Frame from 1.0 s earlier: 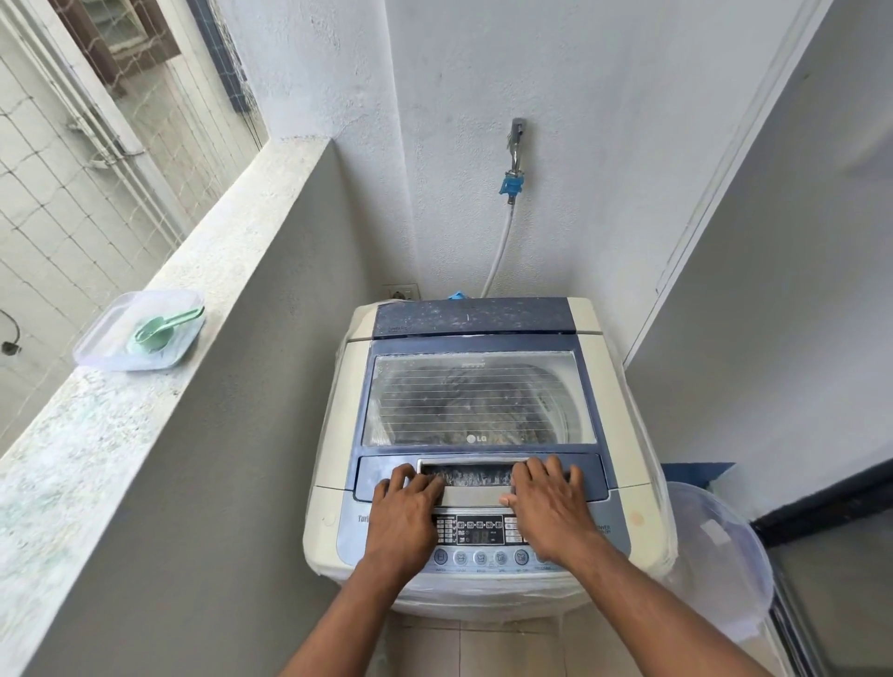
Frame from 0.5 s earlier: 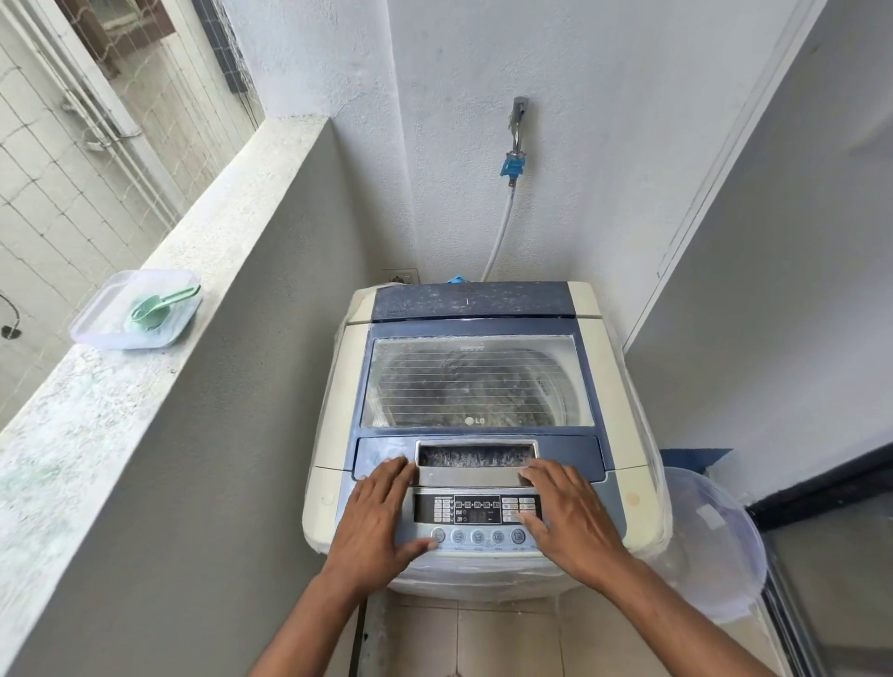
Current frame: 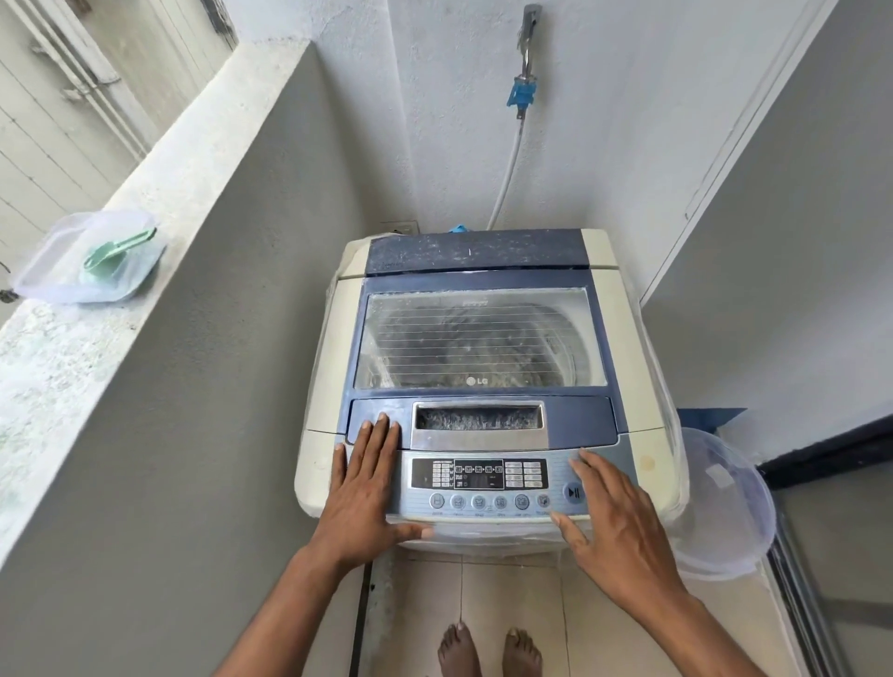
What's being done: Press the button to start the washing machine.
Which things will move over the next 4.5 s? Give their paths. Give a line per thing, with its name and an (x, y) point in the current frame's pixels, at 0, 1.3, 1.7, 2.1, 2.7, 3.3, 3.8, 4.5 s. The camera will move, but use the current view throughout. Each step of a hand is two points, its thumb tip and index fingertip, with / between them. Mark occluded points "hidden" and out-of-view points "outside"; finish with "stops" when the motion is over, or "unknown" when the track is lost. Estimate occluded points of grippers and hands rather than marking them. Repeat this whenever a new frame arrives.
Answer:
left hand: (436, 526)/(388, 421) (436, 516)/(398, 430) (435, 516)/(398, 429) (435, 516)/(399, 429) (436, 520)/(394, 428) (437, 521)/(391, 424) (438, 519)/(392, 424) (449, 508)/(418, 435)
right hand: (556, 521)/(577, 464) (601, 551)/(612, 464) (606, 548)/(604, 458) (616, 521)/(600, 450) (558, 539)/(580, 462) (499, 544)/(521, 466) (479, 538)/(486, 481) (504, 495)/(526, 445)

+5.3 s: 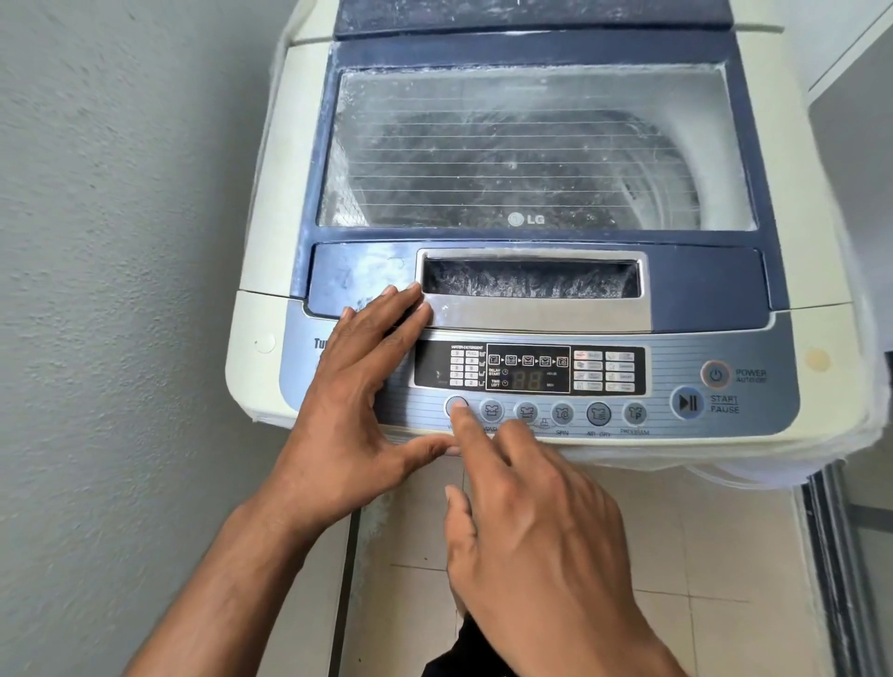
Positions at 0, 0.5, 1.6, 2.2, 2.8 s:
left hand: (465, 426)/(423, 302) (457, 419)/(423, 303) (491, 427)/(453, 307) (519, 432)/(517, 331) (526, 428)/(523, 311)
right hand: (450, 529)/(462, 420) (441, 575)/(466, 442) (552, 415)/(577, 346) (536, 408)/(561, 332) (538, 405)/(568, 309)

